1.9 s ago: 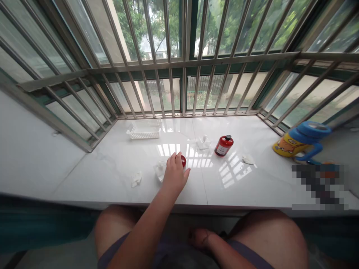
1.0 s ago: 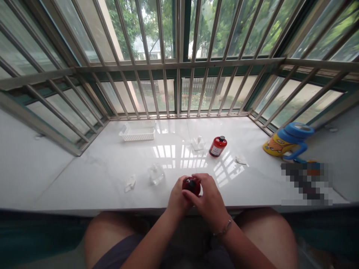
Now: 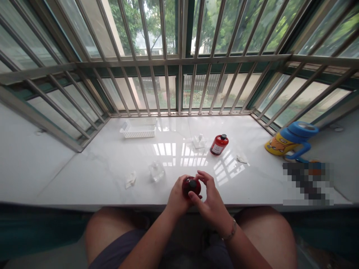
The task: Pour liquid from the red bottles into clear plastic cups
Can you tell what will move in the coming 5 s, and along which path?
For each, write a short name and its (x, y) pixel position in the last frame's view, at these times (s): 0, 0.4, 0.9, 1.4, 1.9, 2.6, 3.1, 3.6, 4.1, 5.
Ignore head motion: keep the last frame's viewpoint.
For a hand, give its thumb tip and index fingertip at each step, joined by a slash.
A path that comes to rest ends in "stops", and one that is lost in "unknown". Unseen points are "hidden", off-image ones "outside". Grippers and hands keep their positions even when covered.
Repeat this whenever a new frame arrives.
red bottle: (191, 188) (192, 187) (191, 187) (191, 188) (191, 188) (191, 188) (191, 187) (191, 188) (190, 180) (220, 162)
black bottle cap: (192, 185) (193, 185) (193, 183) (207, 172) (226, 169) (238, 171) (247, 173) (245, 172) (243, 171) (232, 177)
crumpled white tissue: (242, 159) (242, 159) (242, 159) (242, 159) (242, 159) (238, 157) (206, 170) (236, 158) (240, 158) (240, 158)
left hand: (200, 196)/(190, 178) (198, 196)/(190, 178) (197, 196)/(190, 178) (199, 198)/(189, 178) (197, 197)/(189, 178) (197, 196)/(189, 178) (197, 196)/(189, 178) (197, 196)/(189, 178) (198, 189)/(187, 171) (227, 172)/(215, 155)
right hand: (192, 192)/(198, 173) (190, 195)/(194, 176) (193, 186)/(194, 174) (206, 177)/(210, 168) (227, 165)/(228, 168) (238, 158)/(239, 160) (208, 174)/(208, 176) (239, 158)/(237, 161) (241, 172)/(241, 167) (226, 176)/(226, 170)

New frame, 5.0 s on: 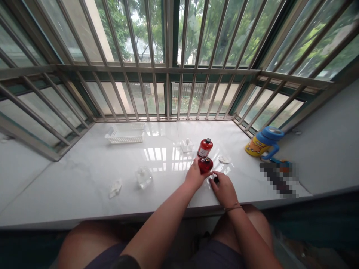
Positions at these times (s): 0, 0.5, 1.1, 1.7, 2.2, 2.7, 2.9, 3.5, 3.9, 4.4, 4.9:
black bottle cap: (216, 179) (221, 173) (220, 174) (223, 178) stops
clear square plastic container: (144, 179) (144, 179) (144, 179) (164, 184) (172, 188) stops
white pump dispenser head: (142, 173) (142, 173) (142, 173) (164, 179) (172, 182) stops
left hand: (212, 174)/(201, 158) (204, 177)/(198, 164) (141, 191)/(136, 182) (170, 188)/(163, 176) (172, 194)/(169, 177) (172, 194)/(171, 178) (172, 194)/(171, 178) (173, 194)/(171, 178) (173, 195)/(171, 178) (175, 195)/(171, 178) (174, 201)/(171, 178)
right hand: (212, 179)/(212, 173) (219, 172)/(219, 168) (217, 173)/(219, 168) (188, 198)/(188, 191) (169, 186)/(173, 176) (170, 185)/(173, 180) (170, 186)/(174, 182) (170, 186)/(175, 183) (169, 186)/(175, 182) (170, 186)/(177, 182) (171, 190)/(174, 183)

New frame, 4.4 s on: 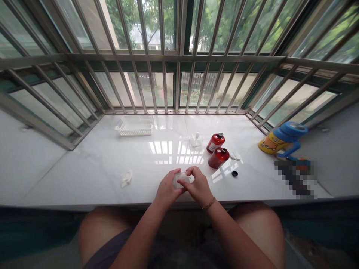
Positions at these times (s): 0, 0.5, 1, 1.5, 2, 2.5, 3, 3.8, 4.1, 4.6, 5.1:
white pump dispenser head: (183, 176) (182, 176) (182, 177) (183, 176) (182, 177) (183, 177) (183, 177) (186, 174) (191, 171) (191, 173) (195, 171)
left hand: (184, 188)/(181, 171) (184, 193)/(181, 171) (183, 191)/(180, 170) (184, 190)/(179, 170) (186, 191)/(179, 170) (186, 190)/(179, 170) (185, 189)/(179, 170) (186, 190)/(180, 171) (188, 192)/(180, 171) (185, 195)/(171, 170) (139, 197)/(138, 196)
right hand: (180, 179)/(188, 176) (181, 183)/(184, 176) (182, 187)/(188, 170) (182, 188)/(190, 168) (182, 190)/(189, 169) (180, 189)/(186, 171) (181, 187)/(188, 170) (183, 180)/(190, 166) (188, 178)/(196, 164) (186, 180)/(195, 164) (190, 177)/(201, 164)

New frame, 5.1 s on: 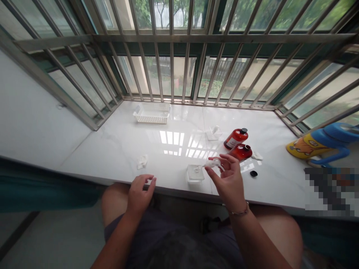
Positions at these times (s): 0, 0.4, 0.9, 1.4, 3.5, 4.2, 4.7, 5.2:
clear square plastic container: (195, 175) (195, 175) (195, 175) (195, 175) (195, 173) (239, 173) stops
white pump dispenser head: (214, 164) (165, 156) (147, 160) stops
left hand: (154, 180)/(153, 179) (129, 190)/(128, 198) (131, 188)/(130, 194) (132, 187)/(131, 192) (117, 179)/(118, 180) unknown
right hand: (208, 168)/(221, 157) (160, 160)/(169, 150) (145, 161)/(149, 152) (152, 181)/(150, 182) (193, 183)/(196, 164) (231, 176)/(244, 167) stops

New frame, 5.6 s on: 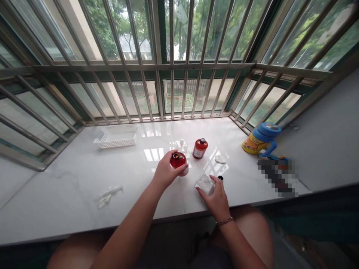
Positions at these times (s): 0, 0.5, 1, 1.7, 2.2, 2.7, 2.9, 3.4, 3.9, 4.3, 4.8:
red bottle: (179, 163) (143, 191) (149, 194) (149, 194) (149, 194) (149, 194) (149, 194) (150, 194) stops
clear square plastic container: (205, 185) (205, 186) (203, 187) (196, 190) (195, 191) stops
left hand: (186, 166)/(179, 153) (152, 194)/(141, 178) (157, 197)/(146, 184) (157, 197)/(145, 184) (157, 197)/(145, 184) (157, 198)/(145, 183) (157, 198)/(145, 184) (158, 198)/(145, 184) (157, 198)/(145, 183) (157, 197)/(145, 183) (160, 200)/(147, 184)
right hand: (199, 187)/(210, 176) (198, 189)/(212, 176) (199, 194)/(209, 180) (190, 195)/(203, 181) (189, 195)/(203, 181) (189, 195)/(203, 181) (189, 195)/(203, 181) (189, 196)/(203, 181) (188, 202)/(201, 180) (192, 201)/(194, 179) (187, 202)/(196, 183)

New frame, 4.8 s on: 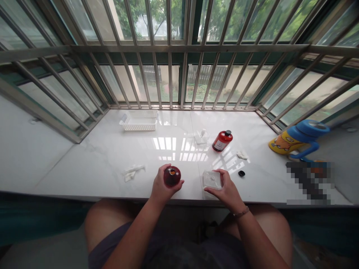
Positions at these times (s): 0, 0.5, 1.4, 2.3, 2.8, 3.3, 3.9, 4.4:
red bottle: (172, 176) (181, 189) stops
clear square plastic container: (212, 180) (208, 183) (201, 188) stops
left hand: (181, 181)/(169, 166) (188, 201)/(180, 177) (185, 205)/(185, 179) (187, 205)/(184, 180) stops
right hand: (206, 188)/(215, 172) (201, 192)/(209, 172) (197, 196)/(199, 177) (199, 194)/(195, 175) stops

